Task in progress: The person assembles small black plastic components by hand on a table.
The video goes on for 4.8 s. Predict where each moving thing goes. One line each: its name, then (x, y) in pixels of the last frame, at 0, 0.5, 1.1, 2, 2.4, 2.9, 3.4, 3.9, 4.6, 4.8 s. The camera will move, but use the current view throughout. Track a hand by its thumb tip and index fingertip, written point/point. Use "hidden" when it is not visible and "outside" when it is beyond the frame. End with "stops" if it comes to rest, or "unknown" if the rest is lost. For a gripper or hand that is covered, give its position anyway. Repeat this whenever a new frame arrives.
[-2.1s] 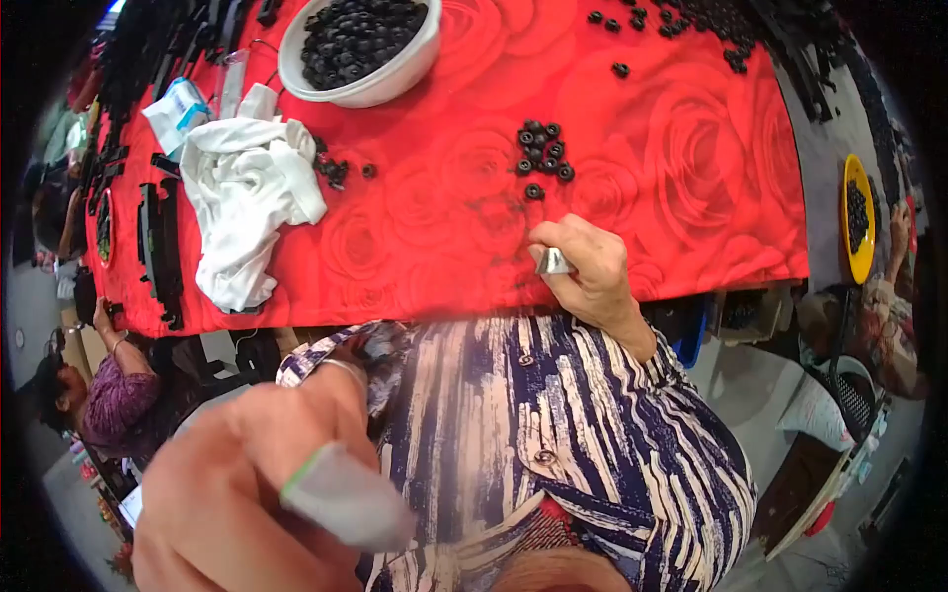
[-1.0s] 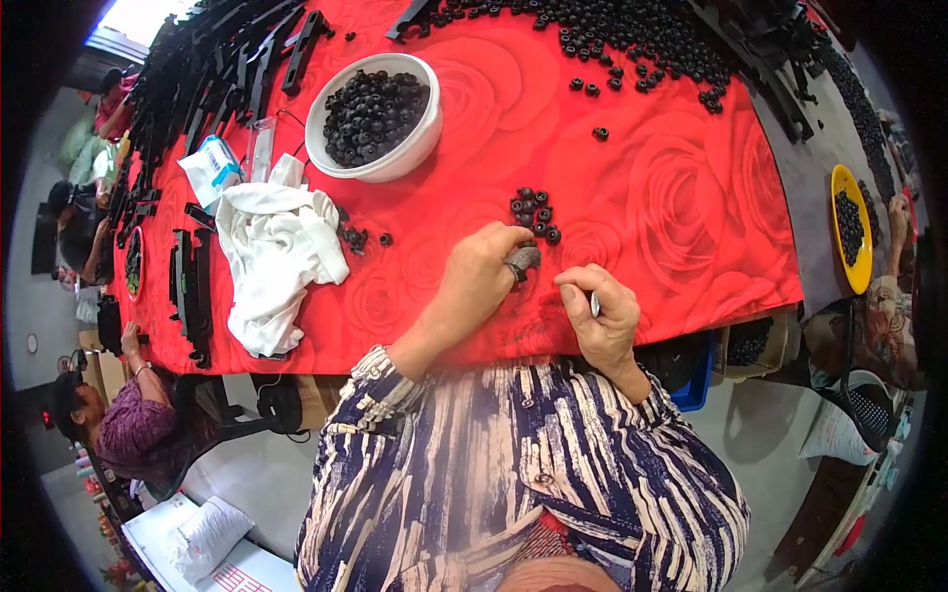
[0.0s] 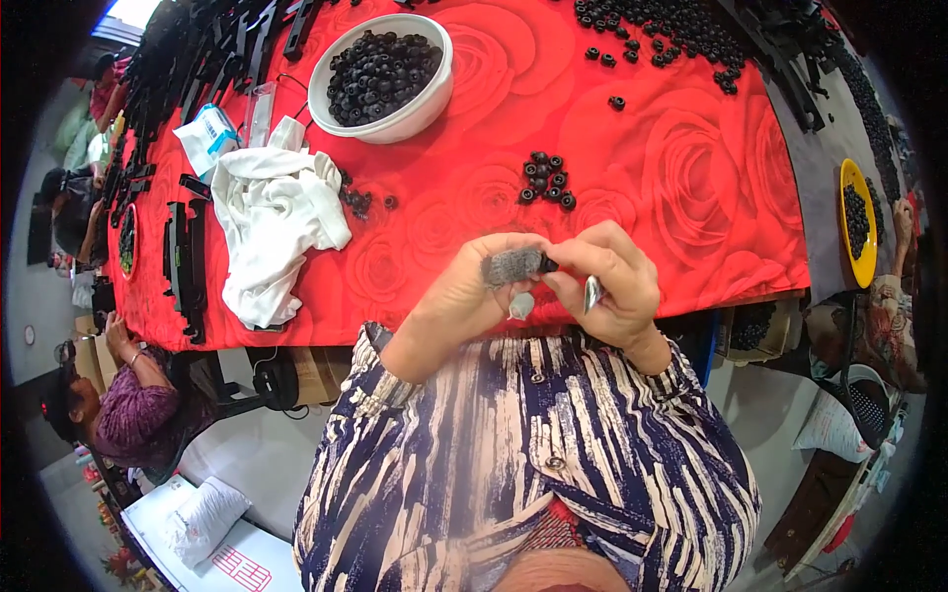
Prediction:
small metal blade: (591, 292) (587, 276) (584, 318) (591, 343) (567, 266) (557, 264) stops
black plastic bead: (547, 263) (544, 270) (542, 288) (545, 281) (534, 274) (540, 279) stops
left hand: (523, 247)/(544, 244) (524, 257)/(544, 258) (530, 283)/(545, 276) (530, 287)/(552, 272) (512, 279)/(538, 262) (515, 281)/(536, 263) (517, 281)/(538, 263) stops
right hand: (549, 276)/(555, 247) (556, 276)/(553, 238) (540, 303)/(536, 266) (549, 307)/(563, 272) (573, 278)/(566, 253) (561, 278)/(561, 251) stops

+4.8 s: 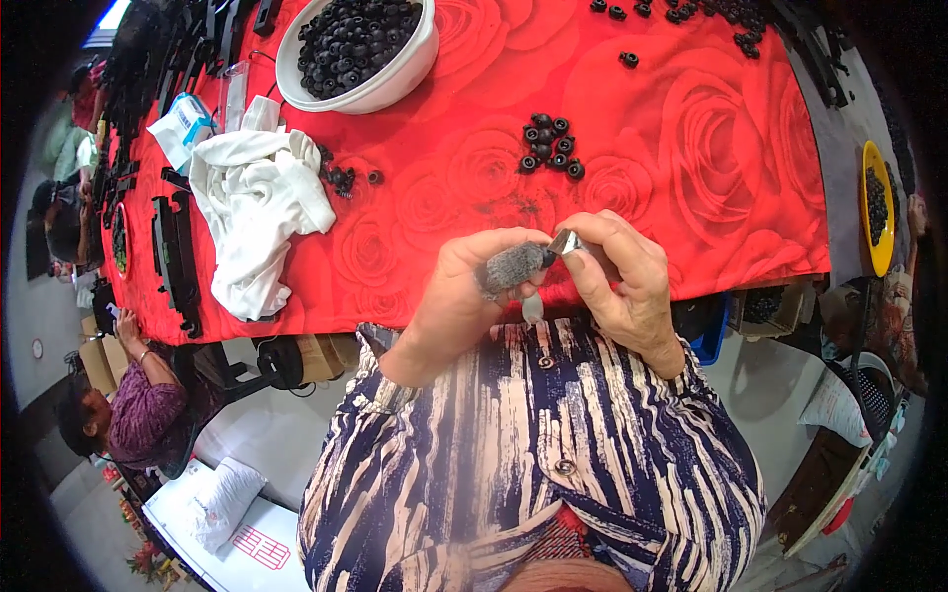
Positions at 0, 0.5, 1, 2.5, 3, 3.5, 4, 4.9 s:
small metal blade: (566, 241) (562, 237) (560, 239) (592, 288) (595, 323) (599, 273) (569, 250) (562, 255)
black plastic bead: (547, 256) (543, 251) (541, 254) (548, 261) (543, 292) (535, 262) stops
left hand: (522, 257)/(545, 236) (510, 249)/(540, 236) (510, 248)/(541, 239) (524, 261)/(542, 245) (525, 285)/(541, 279) (525, 276)/(542, 254) stops
right hand: (569, 255)/(569, 231) (564, 250)/(564, 228) (563, 250)/(560, 228) (547, 276)/(541, 242) (542, 307)/(537, 272) (562, 301)/(570, 250) (570, 265)/(571, 236) (563, 269)/(562, 243)

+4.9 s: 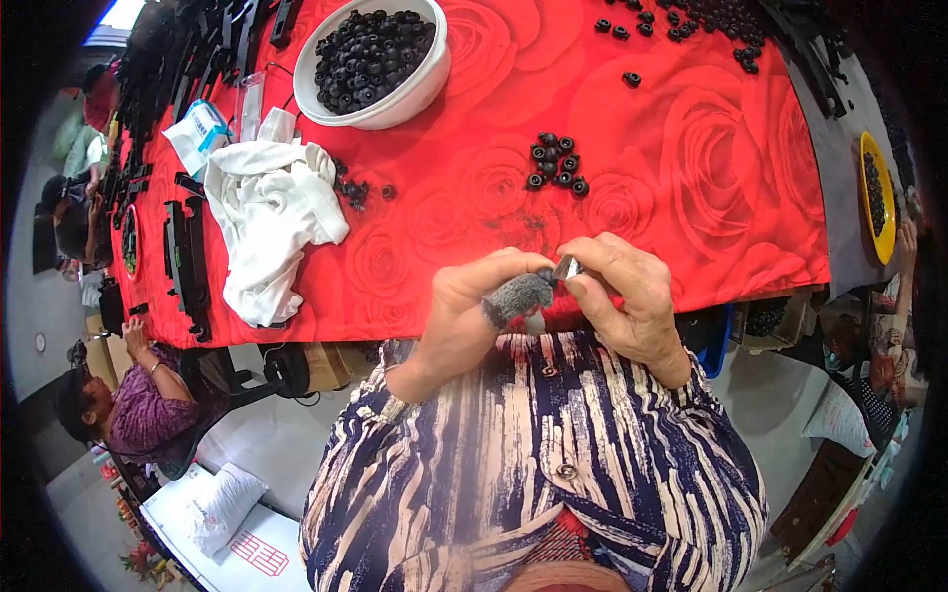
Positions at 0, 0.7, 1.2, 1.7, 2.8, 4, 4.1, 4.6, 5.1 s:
small metal blade: (567, 268) (565, 256) (596, 256) (586, 294) (570, 263) (591, 309) (602, 317) (600, 323) (594, 358)
black plastic bead: (547, 277) (543, 270) (541, 260) (556, 259) hidden hidden hidden hidden hidden
black plastic bead: (535, 182) (535, 182) (535, 182) (535, 182) (538, 181) (551, 293) (560, 302) (558, 282) (561, 289)
left hand: (533, 288)/(550, 267) (529, 283)/(544, 258) (526, 271)/(542, 252) (537, 264)/(555, 263) (518, 185)/(515, 163) (534, 284)/(548, 285) (542, 294)/(558, 294) (537, 279)/(559, 265) (540, 299)/(565, 281)
right hand: (569, 281)/(568, 256) (566, 269)/(568, 245) (566, 274)/(569, 242) (555, 274)/(554, 259) (546, 251)/(555, 244) (553, 309)/(542, 274) (557, 316)/(546, 280) (560, 298)/(556, 262) (561, 318)/(568, 287)

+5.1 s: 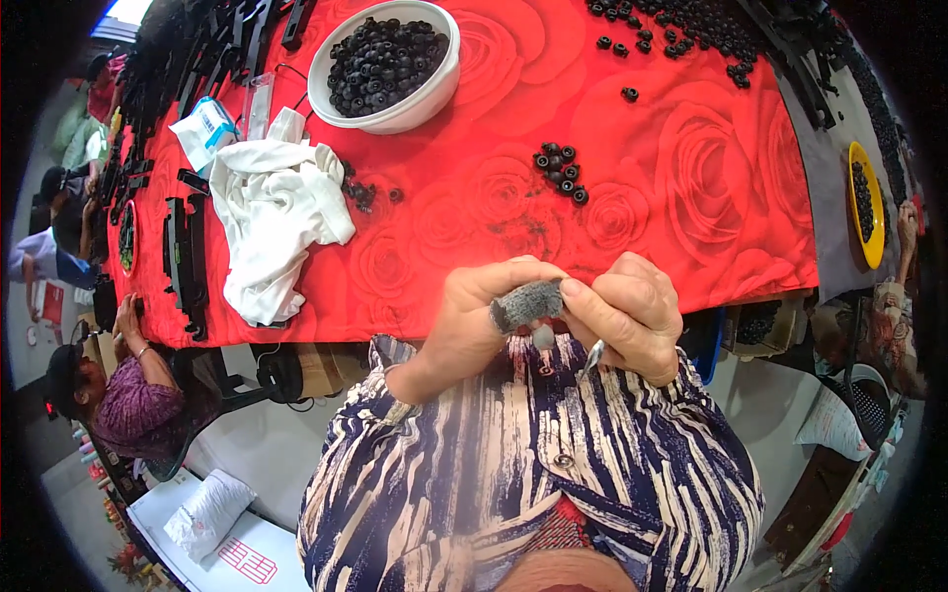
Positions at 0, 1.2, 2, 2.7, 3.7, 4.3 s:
small metal blade: (594, 354) (572, 267) (571, 278) (590, 266) (601, 345) (575, 267)
black plastic bead: (561, 290) (552, 276) (555, 287) (548, 266) (562, 283) (554, 280)
left hand: (542, 299)/(565, 283) (539, 291)/(554, 266) (538, 299)/(556, 278) (541, 285)/(546, 253) (538, 291)/(559, 269) (531, 288)/(550, 267)
right hand: (561, 318)/(570, 286) (576, 278)/(575, 253) (577, 285)/(574, 260) (548, 283)/(555, 260) (562, 311)/(569, 281) (579, 279)/(572, 253)

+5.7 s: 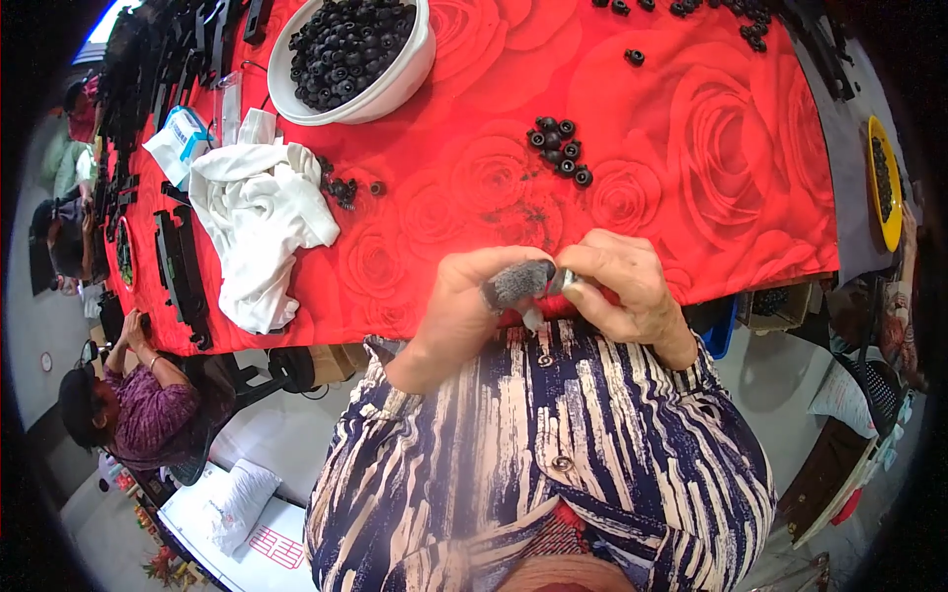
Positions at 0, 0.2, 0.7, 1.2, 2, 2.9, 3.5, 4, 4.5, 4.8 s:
small metal blade: (563, 278) (579, 258) (564, 254) (566, 253) (584, 282) (594, 265) (574, 268) (589, 264) (596, 298) (606, 358)
black plastic bead: (547, 269) (545, 259) (549, 267) (551, 269) (538, 251) hidden hidden hidden hidden hidden
black plastic bead: (536, 139) (536, 139) (536, 139) (536, 139) (536, 139) (534, 142) (533, 143) (537, 179) (551, 283) (558, 322)
left hand: (527, 274)/(546, 259) (522, 267)/(541, 250) (527, 274)/(547, 255) (529, 278)/(546, 257) (510, 245)/(533, 237) (340, 120)/(358, 100) (522, 155)/(522, 131) (522, 189)/(530, 174) (538, 285)/(551, 271) (540, 299)/(561, 288)
right hand: (570, 287)/(565, 265) (579, 271)/(572, 247) (571, 263)/(561, 244) (574, 264)/(564, 243) (571, 300)/(563, 273) (565, 246)/(571, 244) (553, 257)/(563, 249) (558, 251)/(565, 236) (554, 289)/(549, 257) (557, 325)/(560, 293)

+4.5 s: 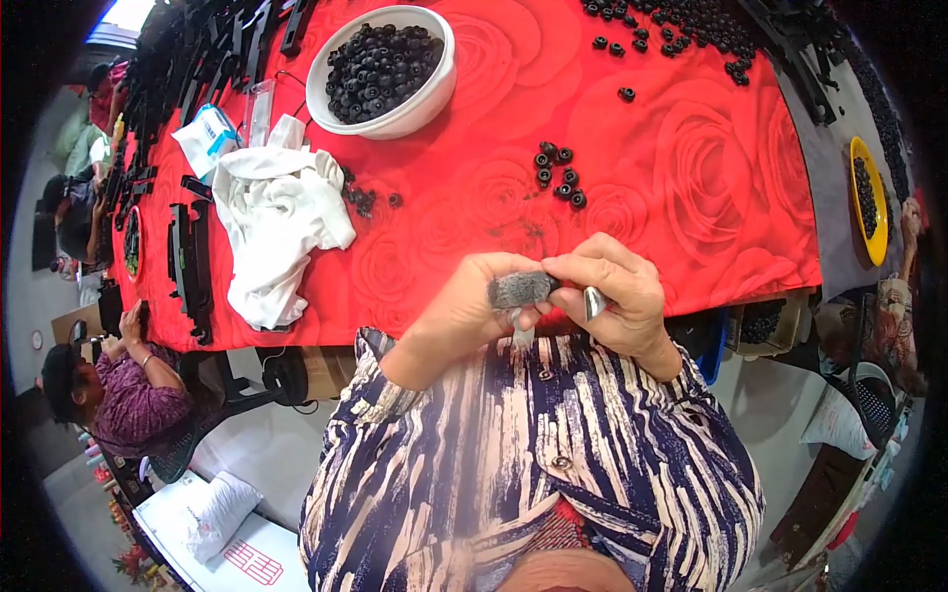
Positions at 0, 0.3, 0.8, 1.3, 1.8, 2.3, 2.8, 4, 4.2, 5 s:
small metal blade: (592, 302) (602, 352) (602, 372) (591, 284) (574, 281) (572, 282) (554, 320) (584, 281) (570, 275) (563, 300)
black plastic bead: (552, 283) (560, 311) (563, 312) (554, 295) (557, 295) (556, 293) (539, 274) (548, 287) (551, 291) (546, 278)
left hand: (540, 294)/(551, 282) (542, 302)/(561, 294) (546, 316)/(567, 297) (538, 305)/(557, 285) (540, 303)/(558, 284) (537, 300)/(554, 282) (522, 281)/(539, 271) (527, 293)/(544, 272) (527, 296)/(545, 275) (524, 277)/(547, 271)
right hand: (554, 295)/(551, 263) (557, 325)/(561, 289) (574, 339)/(571, 308) (588, 300)/(582, 268) (579, 295)/(576, 269) (577, 296)/(575, 268) (558, 325)/(553, 302) (577, 298)/(577, 265) (573, 286)/(573, 264) (566, 308)/(564, 288)

